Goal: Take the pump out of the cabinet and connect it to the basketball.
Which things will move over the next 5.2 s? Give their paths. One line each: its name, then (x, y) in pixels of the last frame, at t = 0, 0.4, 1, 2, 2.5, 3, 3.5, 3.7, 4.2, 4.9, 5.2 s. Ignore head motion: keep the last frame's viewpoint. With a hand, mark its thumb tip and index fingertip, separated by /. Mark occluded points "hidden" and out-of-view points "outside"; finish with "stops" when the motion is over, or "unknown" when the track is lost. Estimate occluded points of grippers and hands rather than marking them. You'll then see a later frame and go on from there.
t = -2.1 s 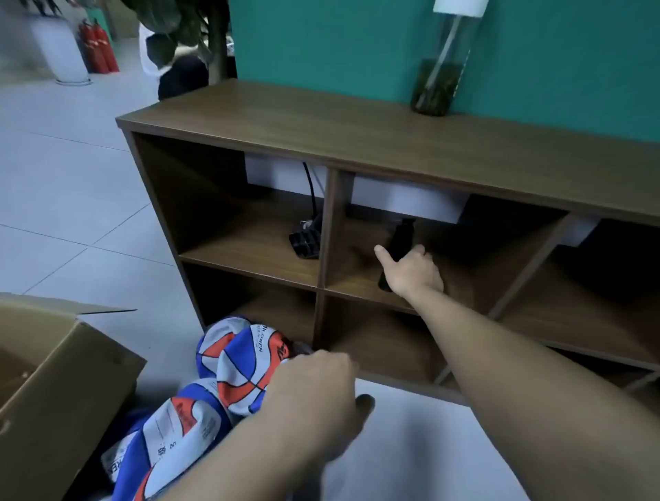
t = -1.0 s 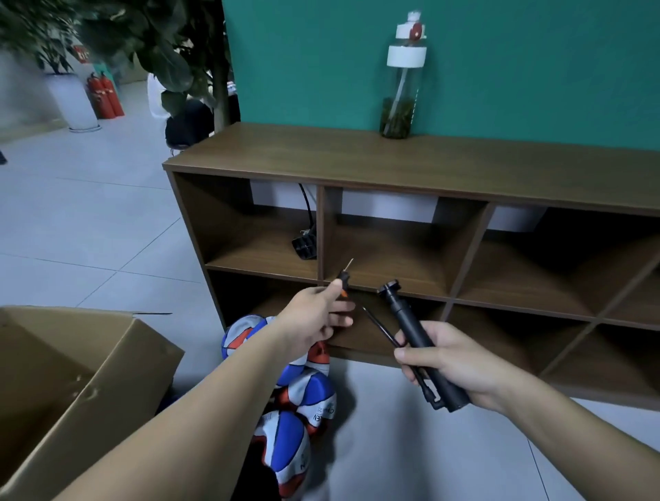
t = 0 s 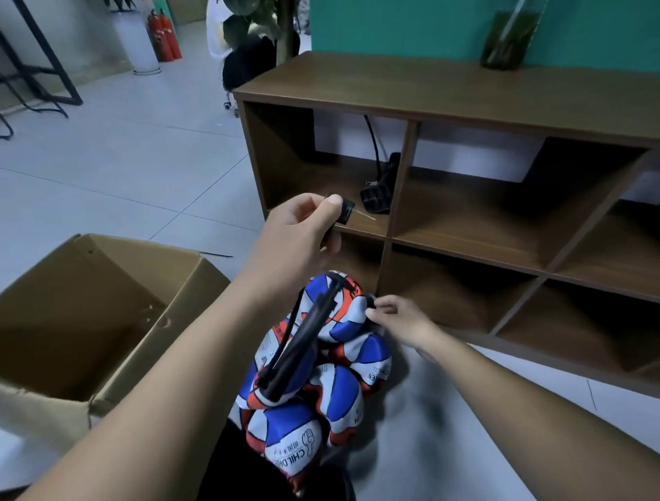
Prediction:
black hand pump with hose: (304, 339) (296, 315) (347, 327) (492, 369) (515, 380) (499, 374) (485, 369) (488, 372) (495, 381) (507, 397) (483, 399)
red, white and blue basketball: (338, 308) (334, 306) (413, 298) outside (619, 336) (593, 363) (612, 345) (612, 340) (617, 365) outside (656, 365)
left hand: (338, 200)/(337, 227) (323, 203)/(325, 227) (385, 210)/(380, 233) (546, 240)/(548, 266) (497, 235)/(510, 257) (510, 234)/(511, 249) (499, 244)/(509, 262) (497, 235)/(507, 253) (524, 251)/(523, 270) (580, 273)/(581, 282) (577, 282)/(581, 289)
right hand: (366, 314)/(372, 306) (332, 298)/(360, 284) (413, 277)/(425, 269) outside (590, 334)/(625, 268) (561, 360)/(585, 324) (622, 324)/(631, 326) (619, 329)/(616, 292) (582, 364)/(607, 316) (608, 337)/(646, 323) (601, 336)/(647, 333)

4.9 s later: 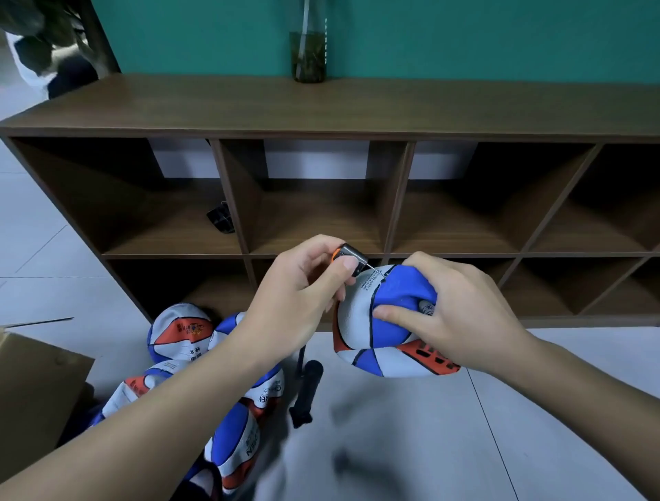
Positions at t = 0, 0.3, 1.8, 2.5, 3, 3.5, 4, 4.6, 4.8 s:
black hand pump with hose: (306, 393) (287, 402) (335, 393) (312, 385) (338, 429) (314, 360) (349, 388) (278, 409) (246, 385)
red, white and blue basketball: hidden hidden hidden (461, 401) hidden (459, 431) (437, 414) (396, 385) (371, 399)
left hand: (347, 260)/(353, 266) (348, 267)/(355, 272) (377, 291)/(382, 291) (360, 283)/(363, 292) (370, 290)/(377, 294) (357, 315)/(361, 272) (355, 388)/(355, 356) (302, 353)/(305, 321) (317, 336)/(323, 300)
right hand: (379, 309)/(410, 287) (378, 309)/(412, 295) (384, 303)/(423, 310) (379, 308)/(401, 307) (391, 309)/(412, 313) (389, 308)/(399, 302) (419, 291)/(420, 277) (392, 326)/(402, 339) (377, 357)/(387, 367)

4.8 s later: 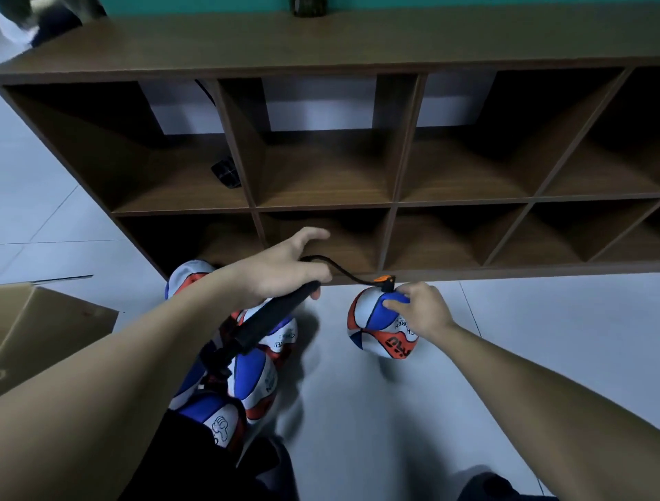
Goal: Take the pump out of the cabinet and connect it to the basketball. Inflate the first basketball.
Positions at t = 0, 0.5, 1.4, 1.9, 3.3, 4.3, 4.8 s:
black hand pump with hose: (263, 322) (319, 324) (328, 311) (333, 302) (320, 297) (332, 306) (336, 311)
red, white and blue basketball: (383, 322) (318, 324) stops
left hand: (328, 276)/(333, 244) (353, 250)/(332, 255) (304, 284)/(292, 295) (342, 318)/(323, 312) (317, 312)/(295, 309) (319, 319)/(304, 319) (334, 313)/(315, 317)
right hand: (386, 302)/(396, 311) (386, 301)/(382, 315) (361, 335)/(357, 331) (357, 296)/(357, 291) (422, 283)/(422, 298) (427, 280)/(436, 293) (379, 287)/(381, 312)

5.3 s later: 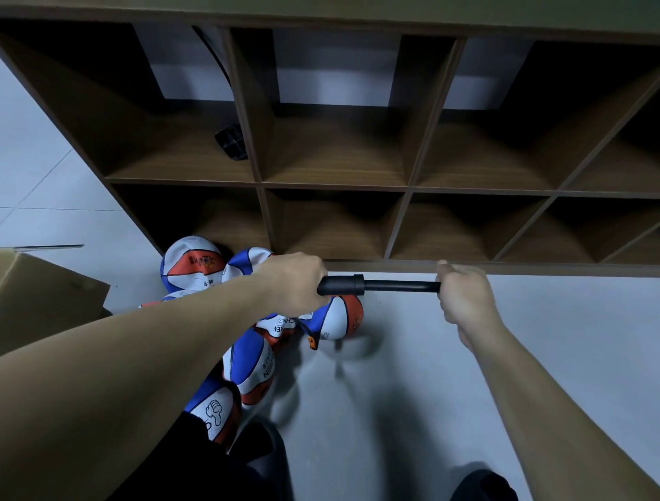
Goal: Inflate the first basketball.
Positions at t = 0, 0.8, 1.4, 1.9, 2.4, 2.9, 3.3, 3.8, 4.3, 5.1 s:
black hand pump with hose: (336, 285) (350, 290) (349, 294) (344, 285) (352, 295) (349, 284) (348, 287) (353, 286) (347, 285) (342, 281)
left hand: (324, 293)/(310, 295) (343, 299)/(324, 300) (343, 297)/(324, 299) (336, 294)/(318, 296) (339, 296)/(325, 300) (342, 296)/(322, 297) (341, 291)/(322, 295) (349, 299)/(325, 297) (340, 291)/(324, 293) (322, 291)/(314, 291)
right hand: (443, 263)/(455, 283) (416, 261)/(429, 289) (403, 263)/(403, 295) (449, 255)/(459, 286) (405, 263)/(406, 295) (451, 245)/(463, 277) (422, 254)/(426, 287) (406, 254)/(419, 285) (423, 254)/(425, 286) (451, 248)/(457, 279)

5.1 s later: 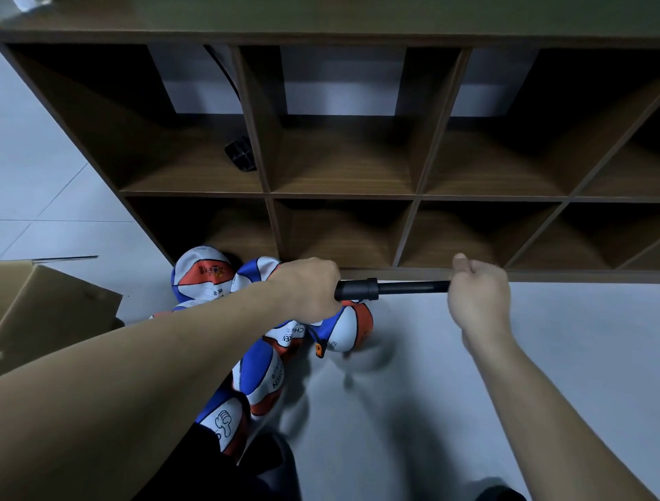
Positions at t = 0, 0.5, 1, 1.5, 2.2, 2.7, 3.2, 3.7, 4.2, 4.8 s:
black hand pump with hose: (351, 290) (351, 297) (352, 299) (357, 303) (354, 297) (352, 298) (354, 299) (339, 287) (354, 300) (350, 284)
left hand: (331, 301)/(323, 301) (334, 304)/(326, 304) (343, 309)/(325, 307) (351, 308)/(334, 311) (340, 300)/(330, 303) (343, 309)/(324, 308) (339, 302)/(329, 303) (333, 300)/(314, 299) (342, 302)/(328, 305) (336, 293)/(323, 295)
right hand: (461, 256)/(468, 288) (398, 270)/(396, 300) (450, 267)/(460, 298) (401, 270)/(405, 301) (420, 266)/(424, 299) (426, 272)/(445, 302) (413, 276)/(421, 307) (437, 264)/(455, 296) (409, 274)/(415, 306) (456, 260)/(470, 292)

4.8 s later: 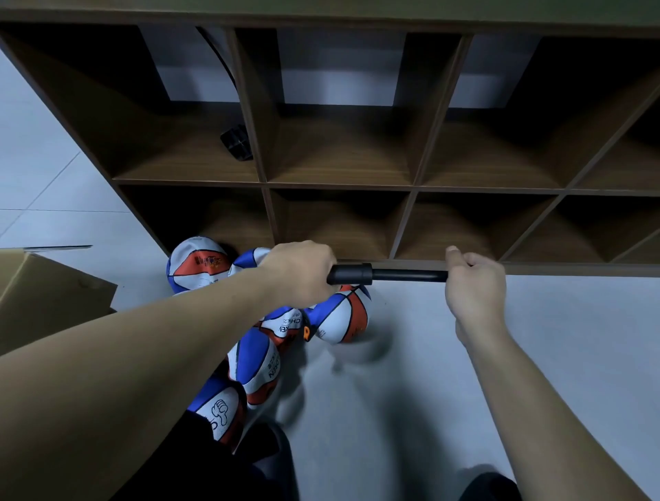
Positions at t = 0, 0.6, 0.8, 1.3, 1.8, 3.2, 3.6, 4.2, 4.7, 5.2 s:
black hand pump with hose: (346, 274) (357, 290) (356, 283) (351, 289) (346, 283) (350, 289) (356, 294) (356, 287) (355, 283) (360, 294)
left hand: (333, 282)/(320, 285) (354, 295)/(334, 295) (349, 293)/(328, 292) (344, 293)/(327, 295) (341, 300)/(318, 296) (345, 297)/(322, 296) (355, 303)/(330, 300) (349, 289)/(331, 289) (350, 296)/(325, 296) (357, 300)/(333, 302)
right hand: (453, 250)/(466, 283) (398, 258)/(405, 292) (416, 253)/(429, 287) (413, 262)/(421, 294) (420, 249)/(432, 282) (417, 266)/(424, 296) (396, 268)/(410, 300) (418, 263)/(424, 295) (432, 254)/(447, 287) (410, 267)/(419, 296)

